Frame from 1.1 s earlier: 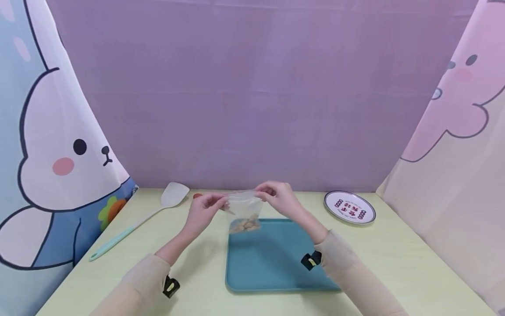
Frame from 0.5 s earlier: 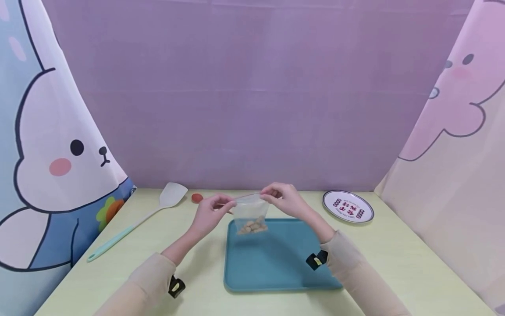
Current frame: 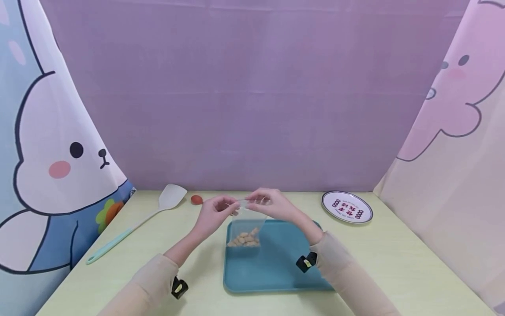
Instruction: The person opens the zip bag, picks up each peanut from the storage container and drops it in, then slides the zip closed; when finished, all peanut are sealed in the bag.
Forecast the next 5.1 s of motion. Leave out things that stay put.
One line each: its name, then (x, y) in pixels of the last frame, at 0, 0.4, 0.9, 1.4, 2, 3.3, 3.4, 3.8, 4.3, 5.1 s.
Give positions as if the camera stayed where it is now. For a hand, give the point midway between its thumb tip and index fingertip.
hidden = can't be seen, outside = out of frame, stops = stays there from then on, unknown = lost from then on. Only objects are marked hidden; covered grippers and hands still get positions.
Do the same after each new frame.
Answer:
clear zip bag with peanuts: (245, 226) (247, 224) (248, 224) (247, 225) (247, 224) (244, 223) (244, 223) (231, 217) (200, 237) (205, 242)
left hand: (237, 205) (237, 206) (238, 207) (239, 205) (235, 205) (229, 204) (228, 204) (212, 200) (181, 218) (190, 221)
right hand: (246, 204) (240, 205) (241, 208) (246, 207) (252, 207) (262, 207) (261, 207) (247, 200) (218, 220) (229, 215)

